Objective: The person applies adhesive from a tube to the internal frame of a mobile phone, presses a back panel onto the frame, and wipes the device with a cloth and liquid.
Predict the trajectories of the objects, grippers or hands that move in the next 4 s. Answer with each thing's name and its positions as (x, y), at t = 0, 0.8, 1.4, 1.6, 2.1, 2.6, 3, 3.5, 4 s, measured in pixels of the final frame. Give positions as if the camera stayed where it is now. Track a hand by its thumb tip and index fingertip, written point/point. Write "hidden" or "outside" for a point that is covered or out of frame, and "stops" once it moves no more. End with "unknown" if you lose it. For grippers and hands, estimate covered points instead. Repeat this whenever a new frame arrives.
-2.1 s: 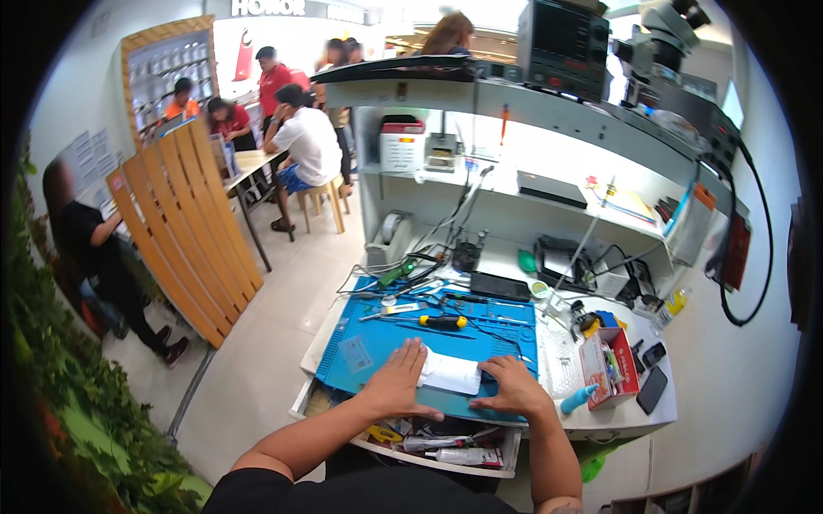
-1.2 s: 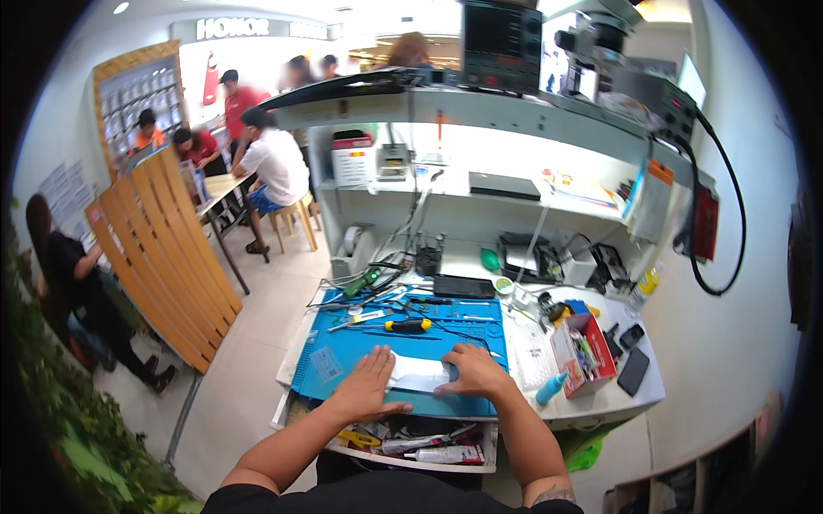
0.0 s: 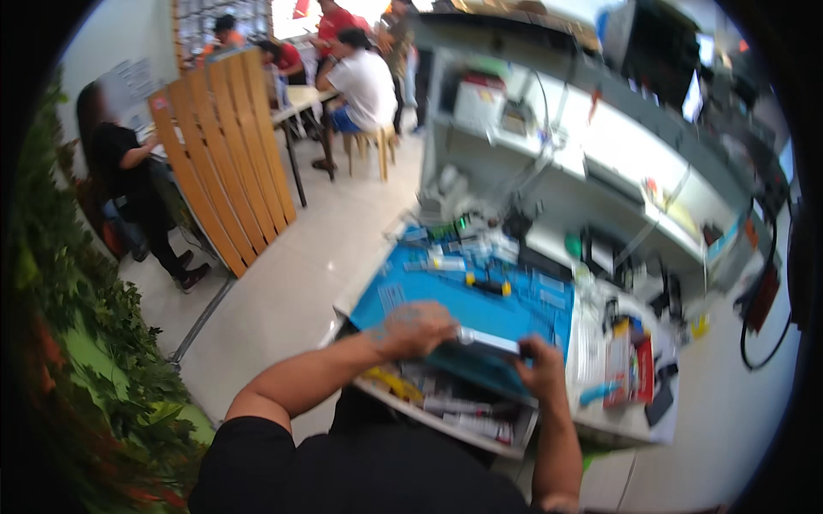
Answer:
smartphone with grey-blue back: (484, 344) (468, 328) (453, 327) (472, 336) (470, 345) (478, 329) (465, 339) stops
small white wiping cloth: (463, 335) (457, 310) (518, 347) (484, 338) (498, 353) (462, 323) (446, 345) (405, 294) (443, 326)
left hand: (450, 338)/(454, 327) (445, 311)/(450, 304) (503, 346)/(511, 340) (466, 337)/(476, 328) (479, 357)/(491, 346) (442, 318)/(457, 310) (424, 343)/(443, 335) (402, 287)/(408, 281) (427, 341)/(444, 329)
right hand: (507, 359)/(517, 347) (505, 347)/(506, 338) (506, 349)/(507, 343) (503, 353)/(503, 347) (503, 360)/(504, 349) (513, 347)/(514, 339) (502, 371)/(497, 363) (484, 372)/(498, 334) (482, 376)/(512, 324)

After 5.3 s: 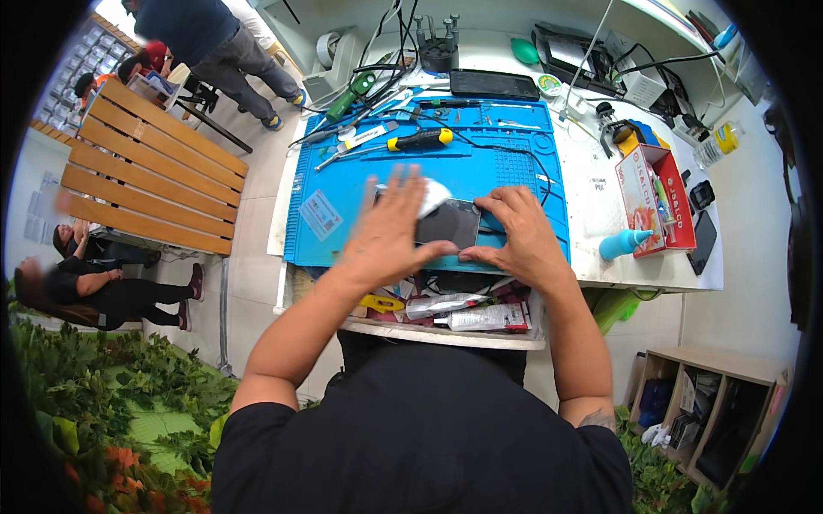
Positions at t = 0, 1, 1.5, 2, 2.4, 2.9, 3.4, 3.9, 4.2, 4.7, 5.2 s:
smartphone with grey-blue back: (432, 221) (412, 215) (426, 224) stops
small white wiping cloth: (431, 195) (463, 222) (423, 215) (390, 208) (386, 205) (418, 209) (458, 212) (428, 206) (436, 207) (466, 215) (442, 210)
left hand: (450, 252)/(419, 176) (475, 291)/(460, 200) (448, 276)/(419, 193) (379, 213)/(389, 194) (392, 199)/(393, 192) (422, 204)/(413, 194) (465, 209)/(452, 201) (435, 201)/(422, 193) (447, 202)/(432, 194) (476, 211)/(460, 200) (442, 205)/(426, 195)

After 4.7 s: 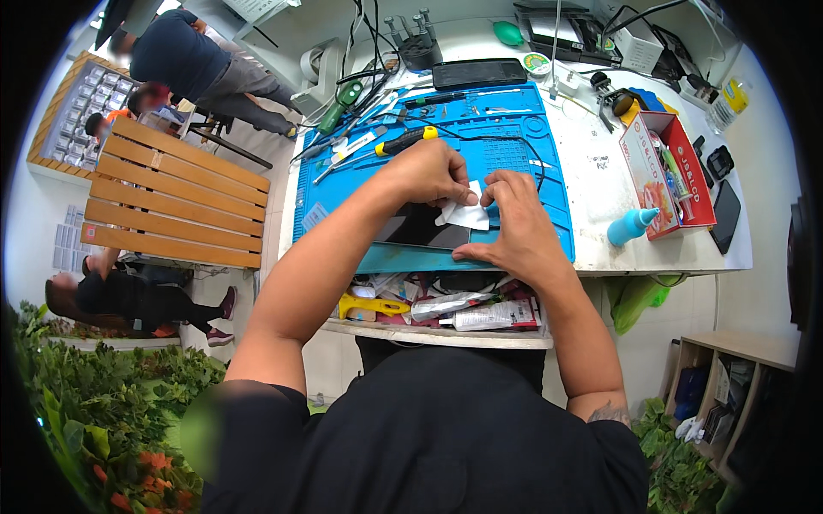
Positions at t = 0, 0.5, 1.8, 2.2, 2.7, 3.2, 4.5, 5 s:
small white wiping cloth: (464, 211) (440, 208) (367, 229) (351, 196) (368, 193) (363, 210) (367, 214) (361, 233)
left hand: (474, 205)/(458, 196) (439, 203)/(423, 195) (372, 223)/(366, 220) (346, 194)/(346, 190) (372, 212)/(375, 200) (371, 231)/(373, 213) (372, 238)/(374, 217) (369, 250)/(368, 239)

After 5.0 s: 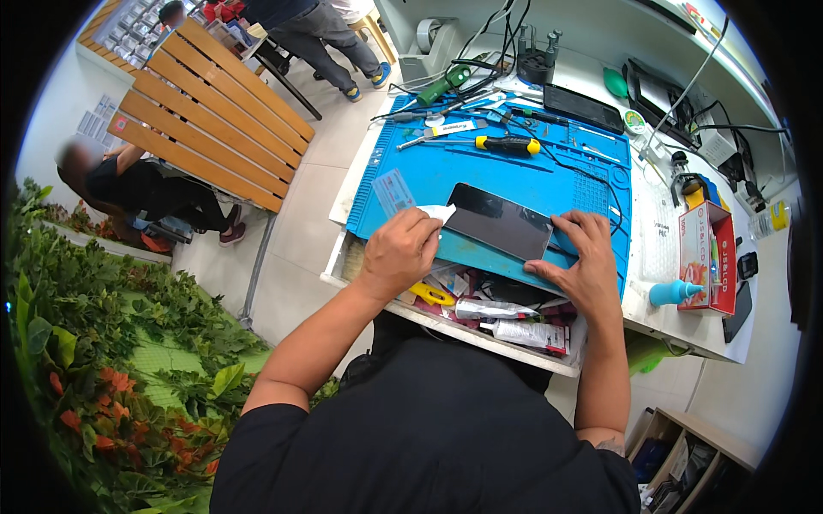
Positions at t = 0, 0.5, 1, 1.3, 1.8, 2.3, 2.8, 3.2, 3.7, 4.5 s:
small white wiping cloth: (437, 213) (454, 216) (462, 214) (442, 205) (472, 220) (493, 238) (503, 241) (519, 239) (510, 245) (521, 231)
left hand: (438, 233)/(441, 222) (429, 212)/(431, 183) (480, 285)/(465, 212) (475, 277)/(448, 199) (500, 323)/(502, 231) (498, 334)/(505, 245) (500, 334)/(511, 247) (518, 332)/(531, 248) (519, 330)/(530, 248) (535, 319)/(539, 232)
right hand: (530, 270)/(558, 222) (530, 267)/(557, 222) (531, 268)/(557, 223) (527, 267)/(554, 220) (519, 281)/(553, 221) (523, 267)/(551, 220) (538, 261)/(553, 221) (547, 261)/(550, 221) unknown

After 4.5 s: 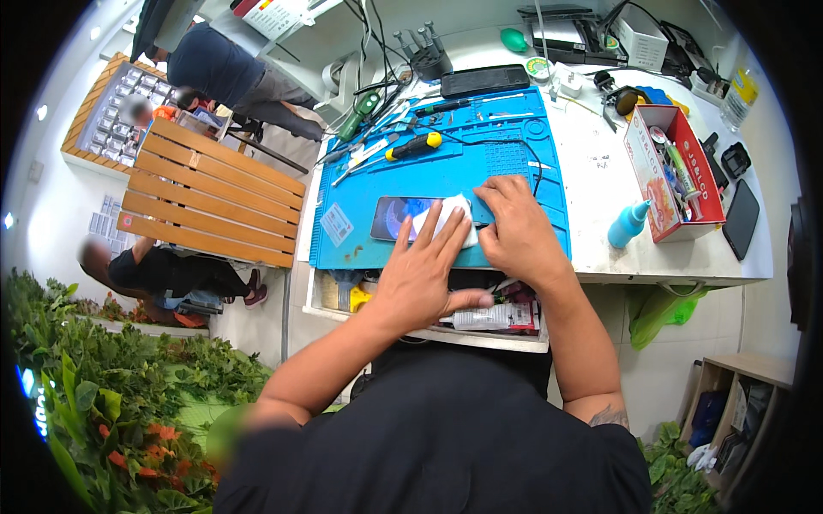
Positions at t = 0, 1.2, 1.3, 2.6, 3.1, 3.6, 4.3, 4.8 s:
small white wiping cloth: (446, 221) (442, 229) (447, 204) (447, 234) (451, 219) (452, 206) (449, 233) (449, 231)
left hand: (488, 302)/(465, 216) (487, 316)/(464, 222) (492, 301)/(466, 209) (496, 332)/(471, 231) (500, 324)/(474, 220) (503, 316)/(475, 212) (497, 335)/(472, 229) unknown

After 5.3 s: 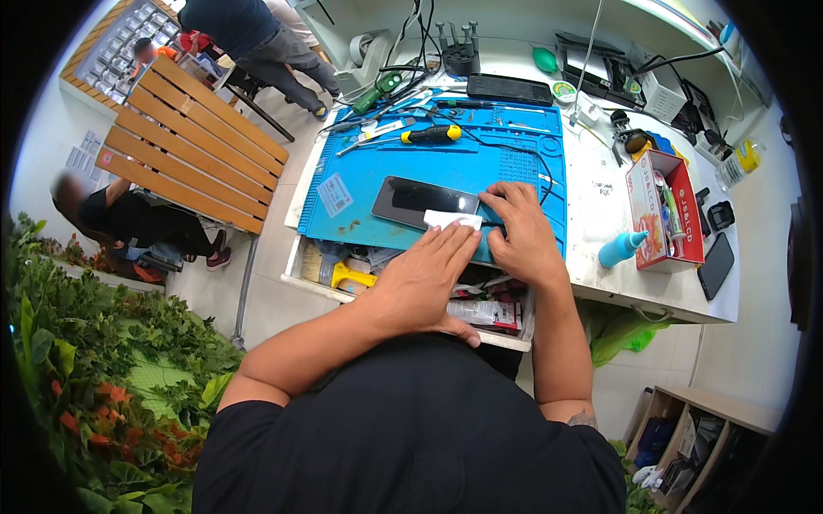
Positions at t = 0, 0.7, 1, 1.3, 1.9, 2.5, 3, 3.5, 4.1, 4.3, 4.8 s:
smartphone with grey-blue back: (426, 206) (425, 205) (425, 206) (424, 204) (423, 206) (423, 206) (447, 210) stops
small white wiping cloth: (453, 221) (458, 206) (457, 204) (460, 197) (446, 192) (442, 191) (404, 178) (405, 172) (396, 182) stops
left hand: (475, 342)/(475, 228) (483, 329)/(478, 214) (485, 324)/(476, 210) (489, 319)/(480, 205) (483, 290)/(460, 188) (478, 284)/(453, 188) (442, 239)/(412, 172) (437, 247)/(416, 171) (428, 261)/(415, 188) (429, 256)/(413, 185) (427, 263)/(410, 190)
right hand: (499, 229)/(486, 197) (503, 222)/(488, 193) (504, 221)/(491, 191) (506, 221)/(492, 190) (509, 221)/(500, 172) (513, 220)/(502, 173) (472, 245)/(496, 196) (484, 241)/(503, 198) (479, 240)/(499, 197) stops

